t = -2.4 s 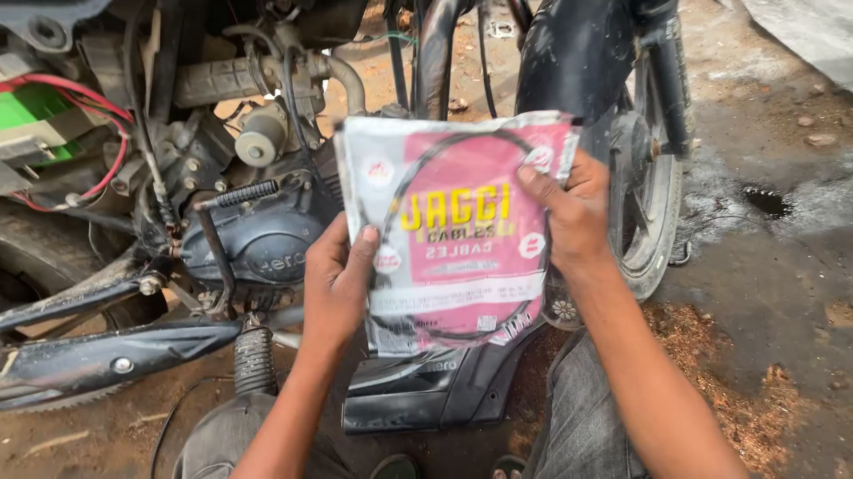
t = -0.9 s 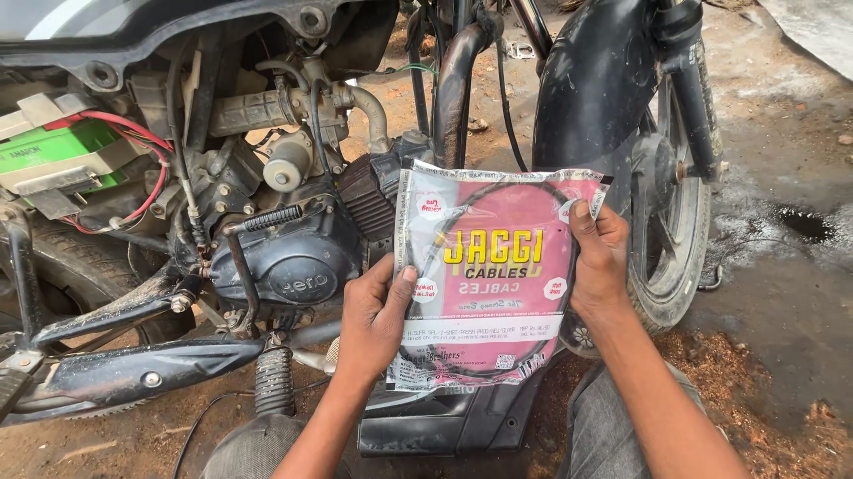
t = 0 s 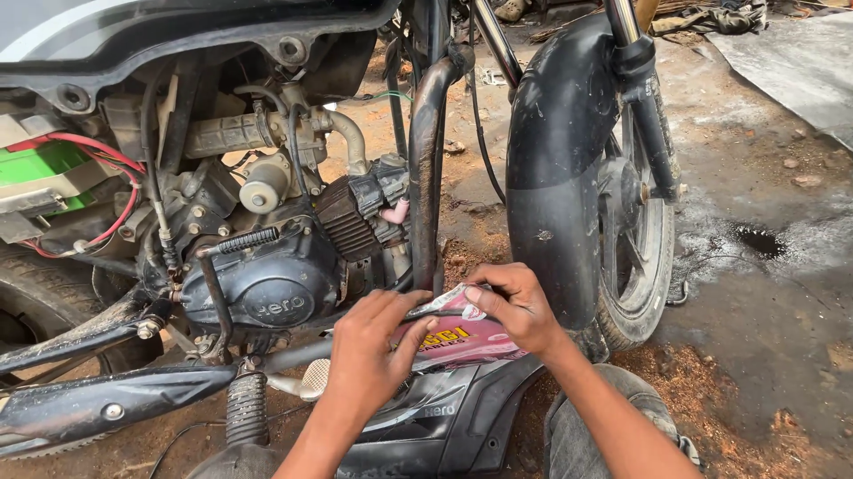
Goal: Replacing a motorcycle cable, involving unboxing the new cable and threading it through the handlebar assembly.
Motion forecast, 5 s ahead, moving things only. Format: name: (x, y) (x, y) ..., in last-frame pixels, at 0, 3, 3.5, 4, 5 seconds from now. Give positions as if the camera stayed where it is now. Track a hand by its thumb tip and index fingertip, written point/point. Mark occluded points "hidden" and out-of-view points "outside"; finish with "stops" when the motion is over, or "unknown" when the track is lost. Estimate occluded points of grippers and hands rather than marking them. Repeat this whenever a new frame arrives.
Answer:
pink and red Jaggi Cables plastic packet: (460, 333) hidden (448, 336) (430, 339) (364, 319)

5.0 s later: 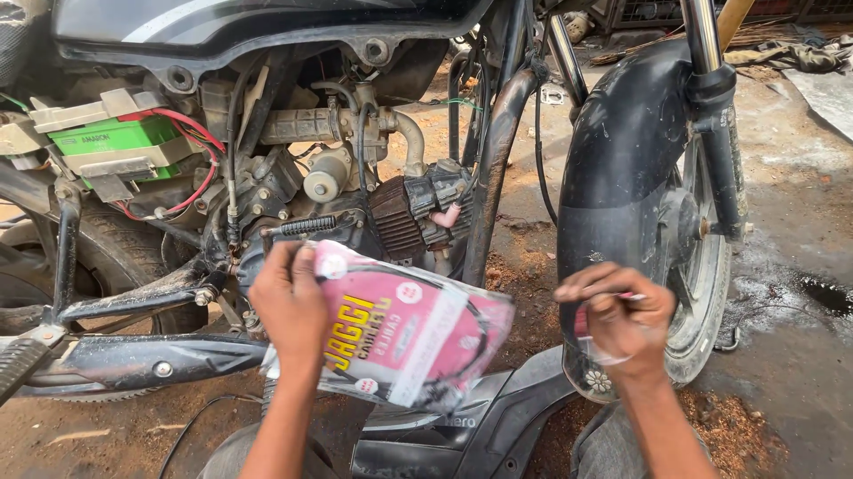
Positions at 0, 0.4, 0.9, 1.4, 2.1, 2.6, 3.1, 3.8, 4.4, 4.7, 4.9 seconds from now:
pink and red Jaggi Cables plastic packet: (393, 329) (414, 364) (447, 373) (454, 376) (471, 390) (475, 370) (482, 374) (479, 359) (463, 381) (437, 458) (437, 458)
black motorcycle control cable: (433, 282) hidden hidden hidden hidden hidden (459, 316) (456, 313) (454, 311) hidden hidden
left hand: (315, 250)/(317, 253) (375, 273)/(374, 274) (422, 315)/(435, 286) (440, 337)/(459, 312) (438, 342)/(446, 330) (440, 354)/(464, 333) (430, 351)/(446, 338) (459, 362)/(447, 344) (455, 361)/(451, 339) (452, 359)/(445, 348) (444, 360)/(441, 348)
right hand: (588, 304)/(579, 303) (516, 337)/(514, 315) (476, 356)/(471, 325) (479, 349)/(469, 331) (479, 376)/(474, 354) (472, 351)/(479, 343) (487, 332)/(493, 328) (470, 343)/(478, 334) (479, 368)/(476, 363) (472, 359)/(473, 353) (467, 372)/(464, 352)

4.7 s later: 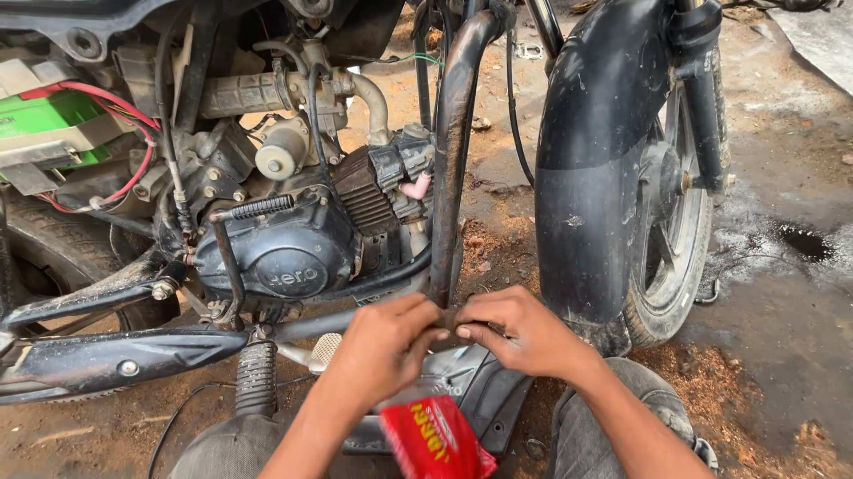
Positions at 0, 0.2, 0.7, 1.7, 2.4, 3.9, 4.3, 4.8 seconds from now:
pink and red Jaggi Cables plastic packet: (433, 436) (433, 436) (411, 460) (474, 408) (475, 353) (422, 379) (442, 376) (460, 385)
left hand: (441, 339)/(433, 329) (434, 340)/(430, 328) (442, 329)/(437, 313) (409, 287)/(404, 277) (457, 347)/(444, 351) (417, 309)/(407, 327) (421, 321)/(422, 303) (452, 360)/(450, 334)
right hand: (461, 337)/(462, 330) (458, 350)/(454, 329) (394, 461)/(385, 422) (454, 330)/(446, 331) (523, 257)/(508, 250) (446, 366)/(444, 348) (464, 347)/(467, 339) (485, 332)/(483, 327)

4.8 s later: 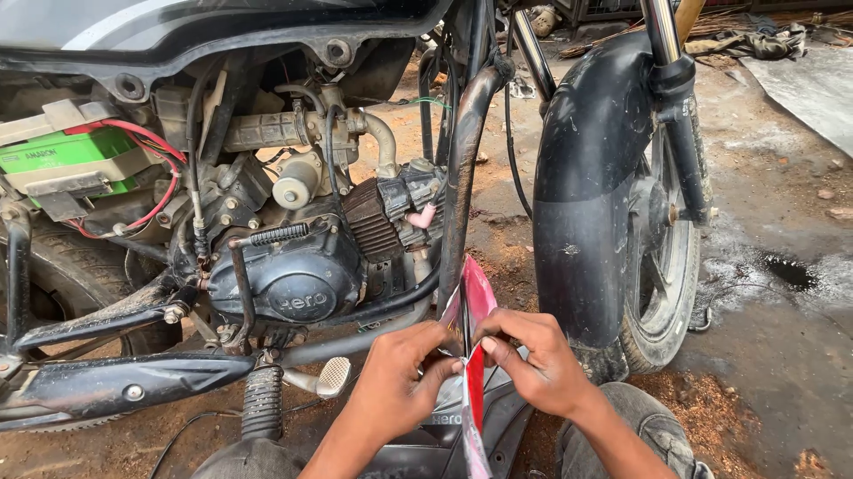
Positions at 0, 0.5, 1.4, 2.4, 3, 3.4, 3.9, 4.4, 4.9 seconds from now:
pink and red Jaggi Cables plastic packet: (473, 366) (468, 373) (480, 383) (463, 428) (452, 440) (437, 441) (404, 405) (297, 377) (371, 401)
black motorcycle control cable: (465, 317) (472, 311) (481, 323) (625, 355) (590, 302) (680, 261) (603, 325) (533, 305) (548, 295)
left hand: (458, 365)/(456, 339) (424, 334)/(417, 323) (462, 365)/(459, 353) (450, 343)/(452, 339) (464, 374)/(458, 370) (431, 382)/(422, 376) (394, 326)/(409, 330) (308, 295)/(325, 288) (365, 315)/(365, 334)
right hand: (489, 339)/(487, 334) (501, 372)/(503, 361) (485, 377)/(482, 354) (509, 379)/(486, 353) (573, 321)/(544, 320) (690, 252)/(670, 244) (491, 366)/(484, 323) (518, 320)/(508, 308) (539, 304)/(528, 292)

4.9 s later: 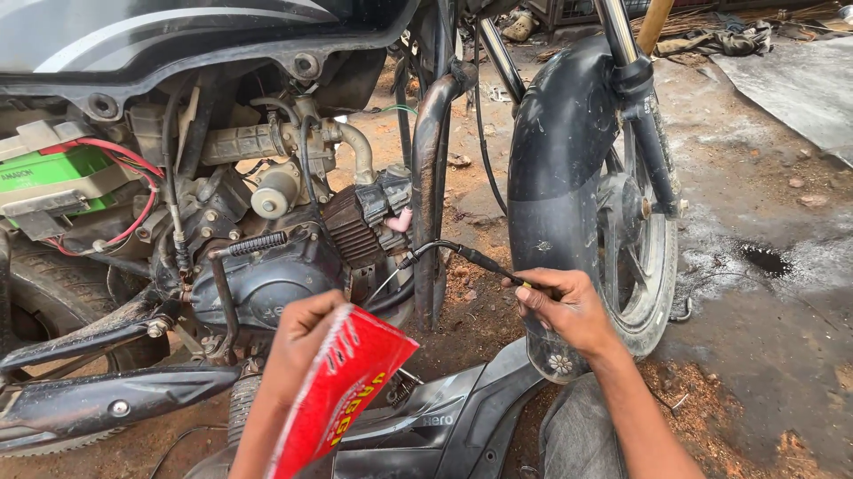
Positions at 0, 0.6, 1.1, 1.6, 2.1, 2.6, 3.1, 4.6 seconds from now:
pink and red Jaggi Cables plastic packet: (344, 389) (445, 407) (508, 437) (479, 443) (444, 449) stops
black motorcycle control cable: (526, 283) (544, 278) (688, 249) (699, 139) (605, 226) (615, 276) (616, 271) (754, 224)
left hand: (346, 312)/(347, 331) (473, 448)/(475, 440) (510, 436)/(501, 347) (500, 414)/(488, 331) (453, 346)/(457, 357) (409, 335)/(420, 324) (410, 316)/(416, 304) (354, 289)/(353, 264)
right hand: (518, 293)/(507, 282) (537, 288)/(536, 260) outside outside (527, 245)/(503, 247) (569, 246)/(555, 262) (588, 237)/(573, 252) (741, 203)/(708, 214)

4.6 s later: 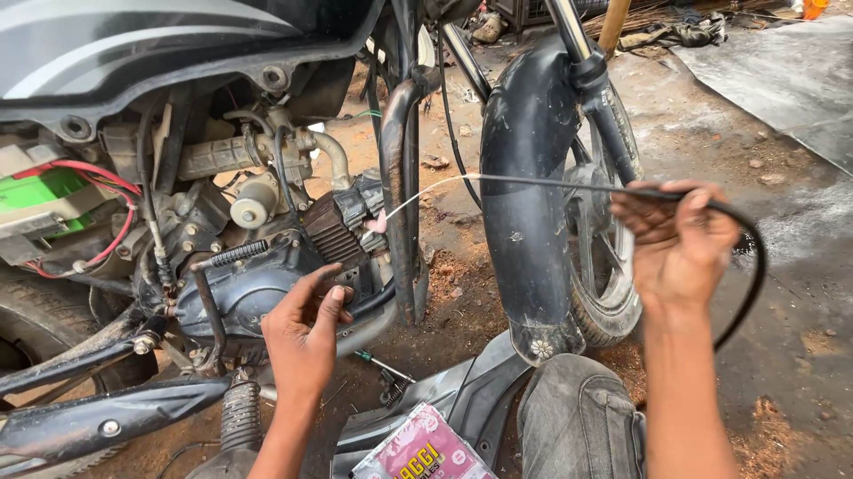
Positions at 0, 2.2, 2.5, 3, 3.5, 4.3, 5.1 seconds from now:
black motorcycle control cable: (706, 204) outside outside outside (742, 3) outside outside
left hand: (337, 290)/(335, 266) (412, 244)/(423, 236) (414, 247)/(426, 242) (412, 248)/(428, 245) (413, 278)/(435, 255) (413, 96)/(412, 73) (445, 76)/(418, 66)
right hand: (694, 186)/(665, 197) outside outside unknown

